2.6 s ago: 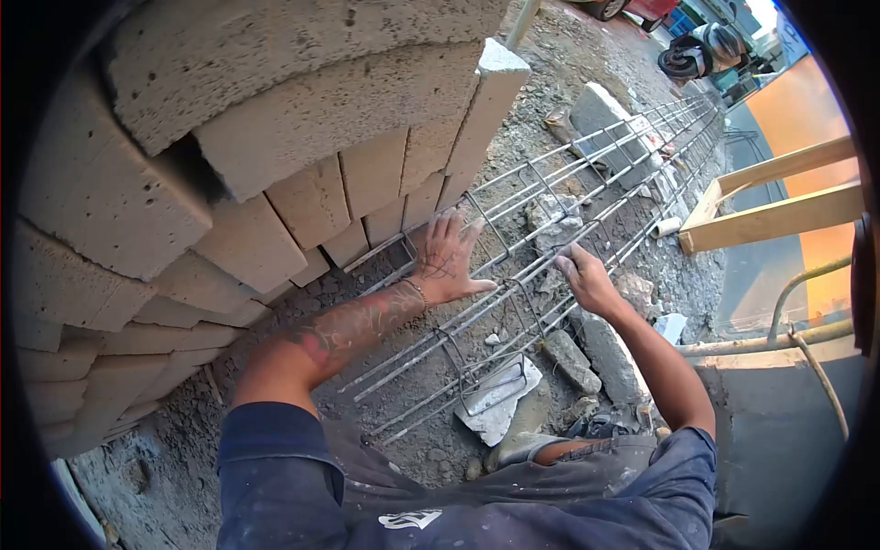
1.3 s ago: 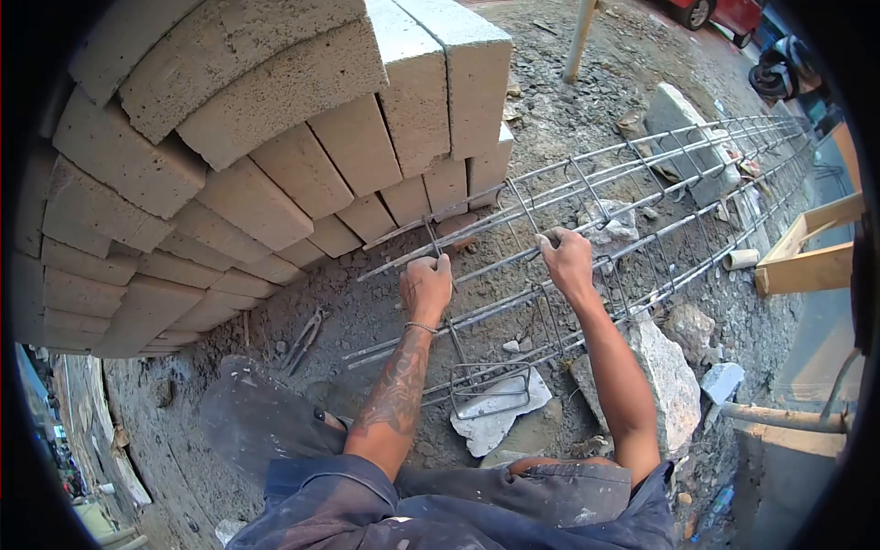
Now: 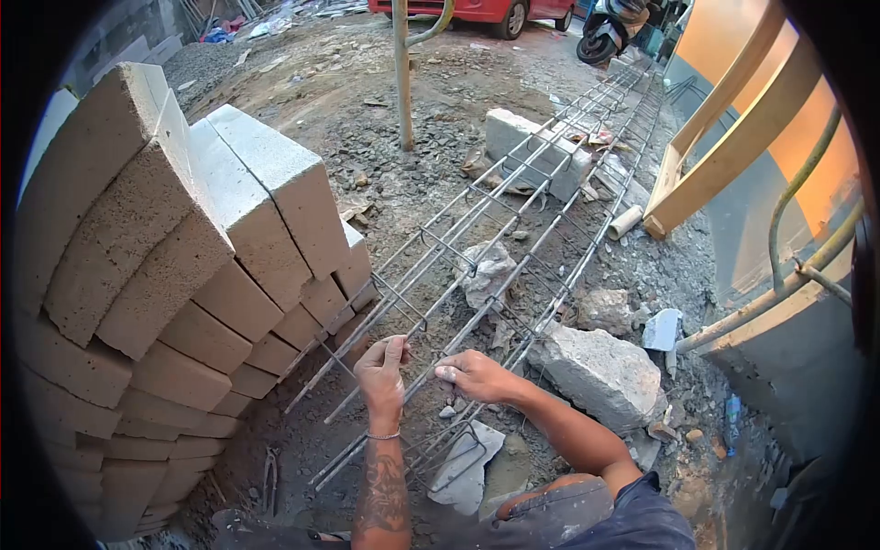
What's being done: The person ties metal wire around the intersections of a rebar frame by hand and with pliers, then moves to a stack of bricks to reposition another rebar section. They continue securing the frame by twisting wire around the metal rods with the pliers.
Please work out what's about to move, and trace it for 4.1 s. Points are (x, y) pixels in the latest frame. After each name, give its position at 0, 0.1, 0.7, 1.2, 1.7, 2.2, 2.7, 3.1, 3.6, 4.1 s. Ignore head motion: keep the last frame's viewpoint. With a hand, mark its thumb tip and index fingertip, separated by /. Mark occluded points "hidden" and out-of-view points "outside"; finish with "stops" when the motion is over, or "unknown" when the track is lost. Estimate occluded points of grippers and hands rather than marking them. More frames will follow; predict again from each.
left hand: (396, 338)/(405, 338) (399, 340)/(407, 341) (398, 348)/(402, 351) (401, 344)/(409, 354) (403, 324)/(398, 321) (423, 308)/(412, 305) (433, 301)/(420, 301) (423, 302)/(413, 302) (427, 316)/(423, 312) (432, 332)/(423, 331)
right hand: (435, 372)/(433, 374) (433, 368)/(428, 359) (431, 372)/(425, 365) (435, 378)/(428, 370) (468, 331)/(466, 327) (437, 323)/(436, 319) (438, 314)/(434, 316) (432, 319)/(430, 317) (427, 327)/(427, 324) (433, 330)/(430, 326)

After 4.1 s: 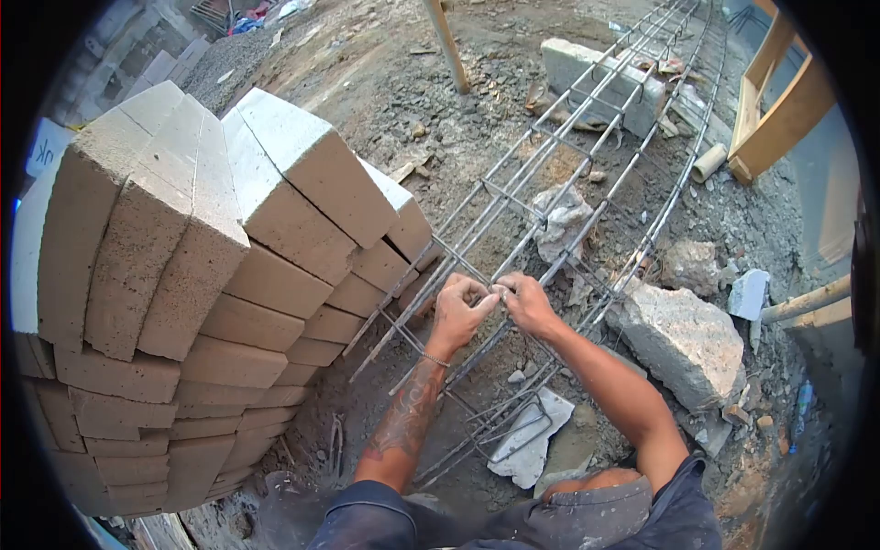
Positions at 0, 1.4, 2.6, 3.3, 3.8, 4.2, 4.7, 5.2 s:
left hand: (495, 296)/(486, 294) (475, 283)/(483, 284) (482, 283)/(478, 283) (478, 284)/(476, 281) (476, 280)/(475, 282) (479, 282)/(476, 285) stops
right hand: (498, 292)/(496, 287) (489, 290)/(494, 288) (507, 288)/(507, 288) (484, 269)/(503, 280) (487, 274)/(503, 280) (493, 279)/(508, 284) (496, 285)/(503, 288) (500, 292)/(508, 290)

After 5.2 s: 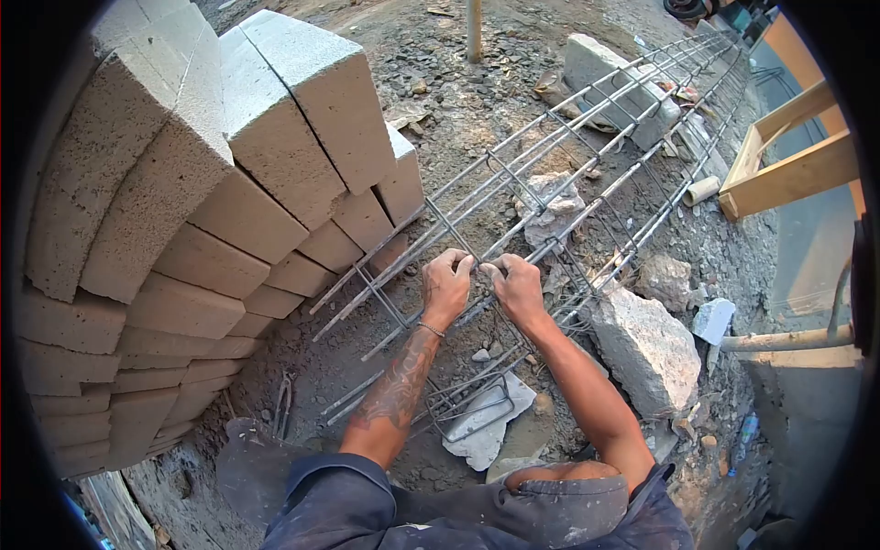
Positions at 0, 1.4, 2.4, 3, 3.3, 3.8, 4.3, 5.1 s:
metal pliers: (283, 404) (283, 404) (283, 404) (283, 404) (283, 404) (290, 406) (252, 278) (556, 368)
coil of thin tie wire: hidden hidden hidden hidden (464, 216) (444, 226) (425, 235) (437, 251)
left hand: (468, 257)/(465, 259) (468, 257)/(467, 258) (486, 278)/(481, 264) (479, 257)/(478, 256) (480, 255)/(480, 251) (476, 272)/(481, 253) (455, 255)/(468, 252) (458, 251)/(467, 251)
right hand: (486, 266)/(493, 267) (478, 253)/(491, 264) (485, 286)/(475, 279) (436, 374)/(445, 369) (294, 401)/(281, 390) (305, 389)/(299, 385) (350, 194)/(324, 186) (556, 384)/(556, 358)

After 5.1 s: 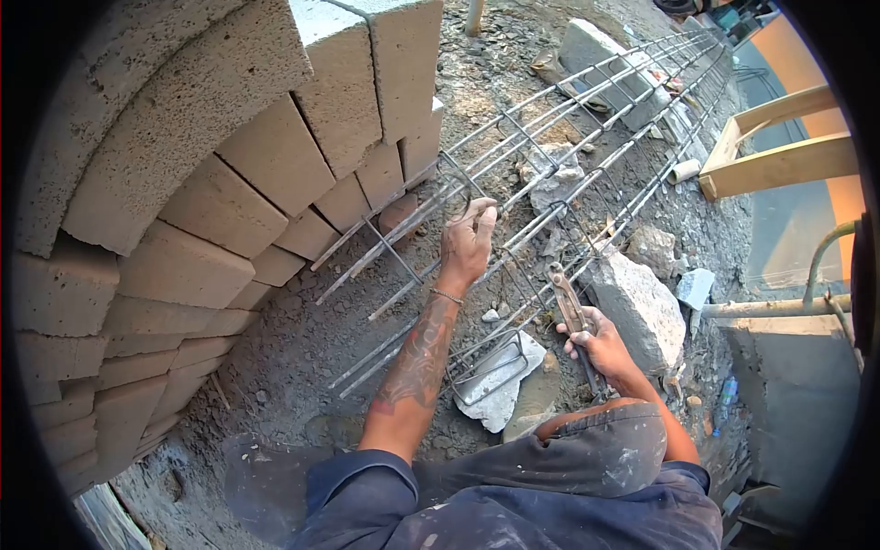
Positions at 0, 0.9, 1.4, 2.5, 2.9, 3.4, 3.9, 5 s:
metal pliers: (573, 322) (533, 212) (528, 209) (534, 225) (521, 208) (525, 215) (534, 220) (566, 251)
coil of thin tie wire: (463, 206) (457, 210) (439, 195) (429, 174) (432, 180) (446, 176) (476, 270) (490, 232)
left hand: (488, 206)/(491, 208) (494, 213)/(499, 215) (486, 206)/(493, 195) (477, 200)/(487, 202) (480, 202)/(487, 198) (487, 202)/(491, 217) (485, 247)/(484, 237) (499, 202)/(498, 219)
right hand: (575, 336)/(572, 312) (506, 225)/(525, 222) (505, 225)/(520, 219) (500, 222)/(523, 226) (496, 217)/(516, 215) (506, 221)/(519, 224) (510, 219)/(521, 221) (557, 261)/(557, 246)

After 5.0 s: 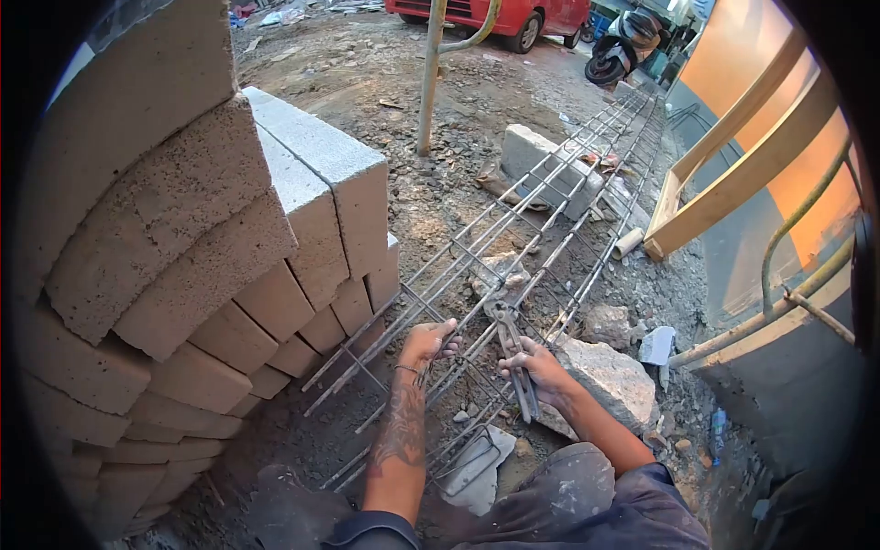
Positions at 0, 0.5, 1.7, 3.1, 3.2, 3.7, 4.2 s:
metal pliers: (513, 351) (534, 416) (498, 392) (492, 364) (494, 364) (488, 347) (507, 339)
left hand: (453, 317)/(454, 332) (455, 318)/(458, 330) (456, 318)/(457, 330) (456, 313)/(455, 329) (456, 312)/(456, 328) (454, 314)/(453, 328) (521, 338)/(510, 337)
right hand: (506, 360)/(506, 347) (546, 419)/(540, 413) (514, 398)/(502, 385) (508, 371)/(497, 361) (510, 372)/(500, 364) (521, 367)/(515, 355) (519, 347)/(522, 327)

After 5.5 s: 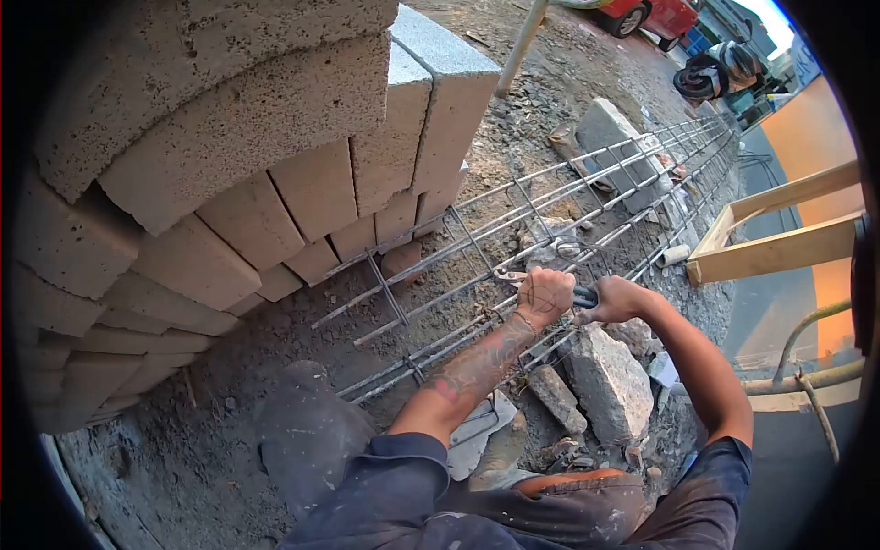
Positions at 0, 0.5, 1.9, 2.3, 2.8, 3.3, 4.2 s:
metal pliers: (561, 291) (553, 309) (558, 323) (564, 314) (616, 323) (572, 382) (575, 368)
left hand: (566, 286)/(559, 289) (548, 318)/(544, 308) (566, 316)/(555, 311) (567, 310)/(558, 308) (522, 267)/(505, 255) (490, 256)/(470, 248) (560, 364)/(554, 337)
right hand: (582, 307)/(593, 305) (571, 329)/(576, 325) (557, 340)/(562, 343) (569, 340)/(571, 333) (626, 355)/(631, 351) (571, 411)/(581, 410) (590, 402)/(578, 406)

